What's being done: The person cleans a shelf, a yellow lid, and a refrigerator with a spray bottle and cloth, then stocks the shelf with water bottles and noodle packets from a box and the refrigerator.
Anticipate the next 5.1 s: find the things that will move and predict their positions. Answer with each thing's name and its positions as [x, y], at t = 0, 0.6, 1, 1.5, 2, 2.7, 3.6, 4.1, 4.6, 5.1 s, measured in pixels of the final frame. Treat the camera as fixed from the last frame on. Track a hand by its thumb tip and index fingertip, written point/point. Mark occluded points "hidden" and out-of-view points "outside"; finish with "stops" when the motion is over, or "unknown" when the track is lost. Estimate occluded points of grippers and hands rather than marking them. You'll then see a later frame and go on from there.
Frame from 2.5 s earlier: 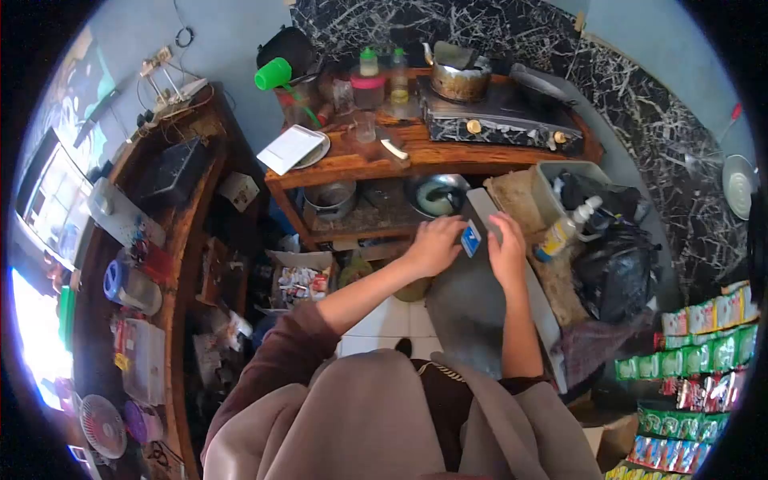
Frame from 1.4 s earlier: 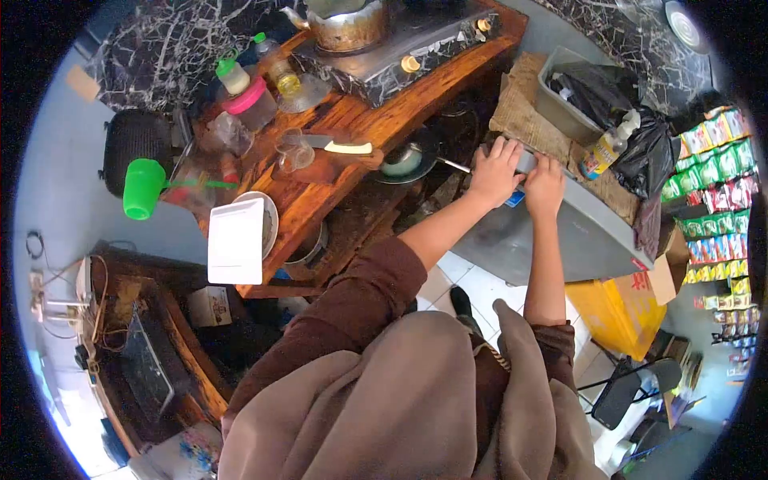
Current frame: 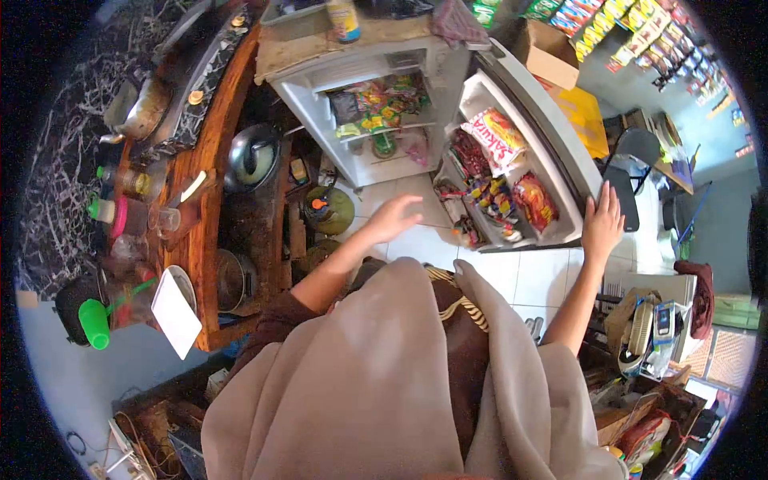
gray refrigerator door: [522, 156] [557, 147] [574, 137] [574, 137] [551, 144] [494, 114] outside stops
white Sakura noodle packet: [494, 138] [494, 138] [510, 137] [442, 130] [427, 137] [429, 131] [432, 60] outside hidden hidden
white Sakura noodle packet: hidden hidden hidden [563, 174] [580, 191] [444, 218] [555, 127] [667, 102] hidden hidden
left hand: [421, 220]/[423, 200] [438, 185]/[436, 173] [494, 126]/[485, 128] [419, 109]/[431, 110] [416, 114]/[436, 118] [410, 119]/[433, 124] [414, 55]/[431, 49] outside unknown
right hand: [591, 199]/[608, 182] [564, 195]/[572, 191] [522, 163]/[509, 159] [604, 181]/[591, 174] [611, 184]/[597, 175] [489, 186]/[480, 192] [569, 129]/[552, 118] [680, 119]/[685, 105] unknown

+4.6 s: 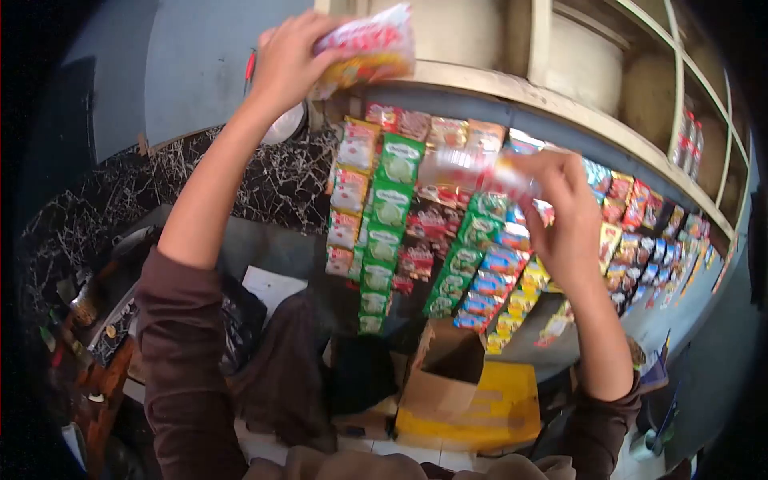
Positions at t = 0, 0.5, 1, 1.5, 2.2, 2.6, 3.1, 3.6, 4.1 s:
gray refrigerator door: [156, 358] [156, 358] [156, 358] [156, 358] [156, 358] [156, 358] [156, 358] [156, 358] [180, 424]
white Sakura noodle packet: [364, 50] [388, 37] [363, 56] hidden hidden hidden hidden hidden hidden
white Sakura noodle packet: [478, 174] outside [401, 42] [379, 57] [380, 51] [375, 46] [375, 46] hidden hidden
left hand: [344, 48]/[352, 21] [377, 28]/[377, 15] [362, 36]/[367, 33] [373, 28]/[372, 26] [359, 55]/[356, 52] [381, 25]/[372, 14] [258, 355]/[229, 327] [171, 444]/[149, 424] [142, 403]/[136, 390]
right hand: [537, 198]/[522, 161] outside [417, 38]/[406, 28] [376, 53]/[373, 46] [403, 55]/[392, 42] [396, 28]/[403, 4] [336, 341]/[319, 302] [200, 436]/[180, 407] [150, 417]/[138, 399]

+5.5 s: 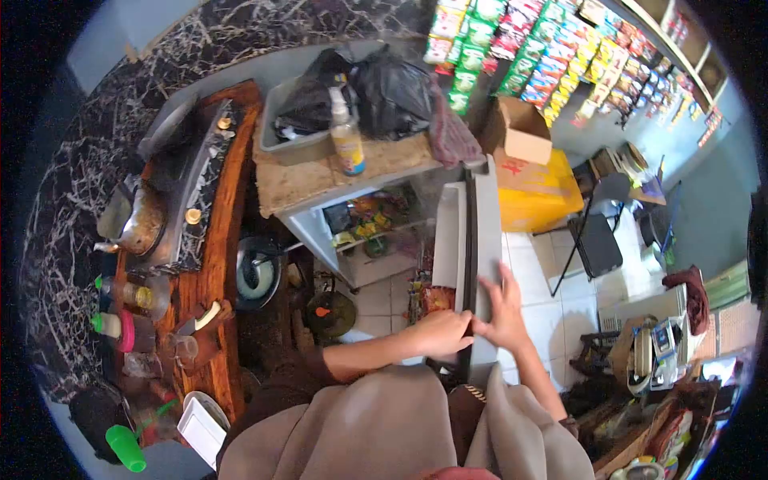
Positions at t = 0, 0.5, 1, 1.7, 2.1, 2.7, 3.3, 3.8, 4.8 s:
gray refrigerator door: [470, 264] [532, 257] [545, 241] [555, 239] [555, 239] [516, 261] [422, 253] [387, 213] [387, 213]
red Sakura noodle packet: hidden [474, 253] [474, 253] [483, 260] [457, 265] [445, 261] [360, 262] [488, 209] outside
red Sakura noodle packet: [439, 300] [439, 300] [439, 300] [572, 270] [659, 237] [620, 295] [517, 298] [609, 244] [612, 25]
left hand: [470, 336]/[462, 321] [494, 307]/[500, 284] [483, 278]/[482, 267] [482, 242]/[475, 245] [448, 272]/[451, 268] [429, 253]/[448, 244] [337, 268]/[360, 258] [468, 215]/[479, 202] outside
right hand: [475, 318]/[481, 281] [577, 269]/[587, 251] [585, 272]/[603, 274] [562, 282]/[556, 283] [633, 235]/[627, 228] [594, 295]/[600, 287] [512, 311]/[510, 293] [590, 262]/[581, 246] [613, 38]/[617, 30]

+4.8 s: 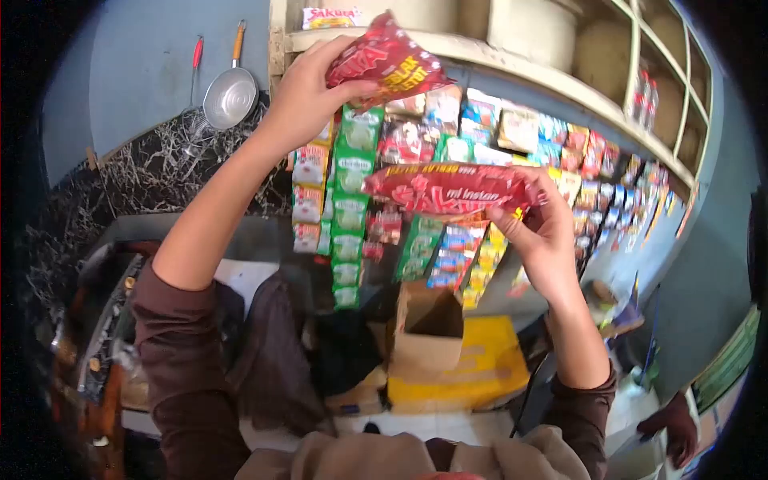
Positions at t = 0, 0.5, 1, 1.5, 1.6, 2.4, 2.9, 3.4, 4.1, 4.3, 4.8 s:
gray refrigerator door: [196, 443] [196, 443] [196, 443] [196, 443] [196, 443] [196, 443] [196, 443] [196, 443] [223, 440] [221, 434] [218, 443]
red Sakura noodle packet: [386, 66] outside [390, 17] [376, 17] [376, 17] hidden hidden hidden hidden hidden hidden
red Sakura noodle packet: [454, 190] outside outside [401, 2] [387, 17] [384, 24] [377, 18] [377, 18] hidden hidden hidden
left hand: [371, 87]/[362, 46] outside [382, 24]/[385, 11] [374, 11]/outside [374, 18]/outside [374, 27]/[369, 17] [381, 71]/[365, 39] [256, 430]/[234, 402] [139, 422]/[133, 410] [140, 420]/[133, 410] [139, 428]/[134, 420]
right hand: [494, 208]/[507, 178] outside outside [416, 0]/[418, 4] [402, 13]/[405, 18] [385, 20]/[398, 2] [388, 79]/[393, 43] [276, 427]/[251, 393] [144, 429]/[132, 414] [140, 427]/[133, 414] [141, 430]/[139, 422]

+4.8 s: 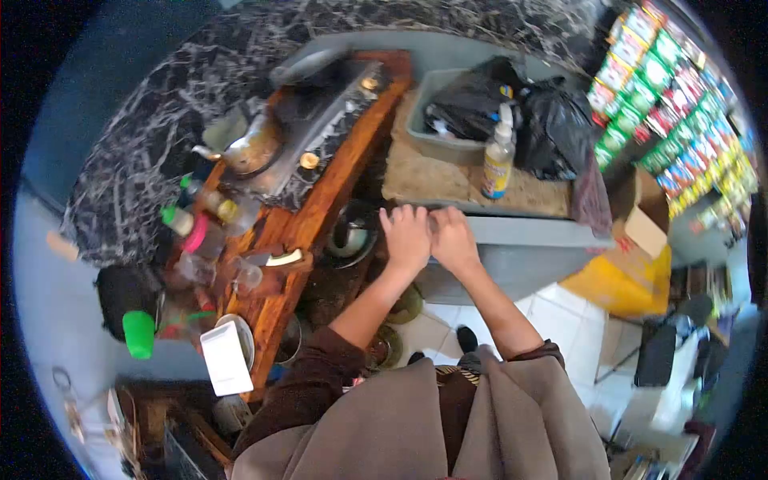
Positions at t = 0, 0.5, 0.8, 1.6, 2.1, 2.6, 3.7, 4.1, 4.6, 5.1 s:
gray refrigerator door: [510, 252] [549, 349] [591, 352] [608, 327] [608, 327] [608, 327] [556, 326] [511, 289] [499, 215] [499, 215]
red Sakura noodle packet: hidden hidden [552, 330] [561, 330] [532, 312] [505, 295] [500, 298] [431, 278] [587, 303] [705, 286]
green Indomie noodle packet: hidden hidden hidden hidden [540, 313] [557, 339] [559, 348] [561, 317] [637, 348] [711, 342]
left hand: [427, 226]/[423, 216] [522, 390]/[535, 373] [574, 372]/[593, 361] [554, 325]/[561, 317] [525, 309]/[535, 304] [511, 281]/[523, 283] [508, 281]/[537, 303] [421, 246]/[472, 266] [584, 281]/[606, 303] [720, 287]/[715, 282]
right hand: [433, 228]/[435, 217] [529, 396]/[556, 371] [614, 403]/[633, 389] [539, 355]/[540, 348] [548, 317]/[553, 310] [564, 363]/[566, 357] [563, 378]/[568, 381] [551, 353]/[572, 346] [627, 371]/[643, 372] [706, 367]/[722, 355]

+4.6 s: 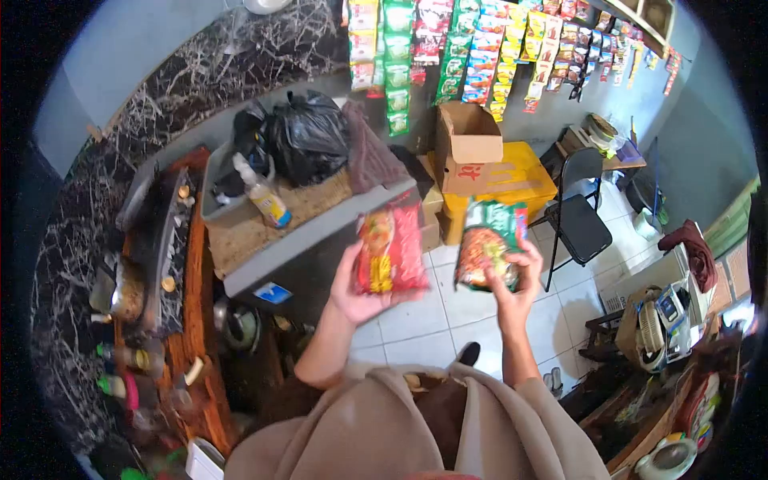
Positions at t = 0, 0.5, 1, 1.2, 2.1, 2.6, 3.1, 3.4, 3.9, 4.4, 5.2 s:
red Sakura noodle packet: [391, 250] [525, 137] outside outside outside outside outside outside outside outside hidden
green Indomie noodle packet: [490, 245] [590, 172] [534, 7] outside outside outside outside outside outside outside hidden
left hand: [355, 237]/[403, 237] [536, 122]/[535, 124] outside outside outside outside outside outside outside outside [381, 158]/[366, 151]
right hand: [488, 271]/[509, 258] [602, 194]/[614, 170] [552, 18]/[555, 4] outside outside outside outside outside outside outside [440, 117]/[425, 101]

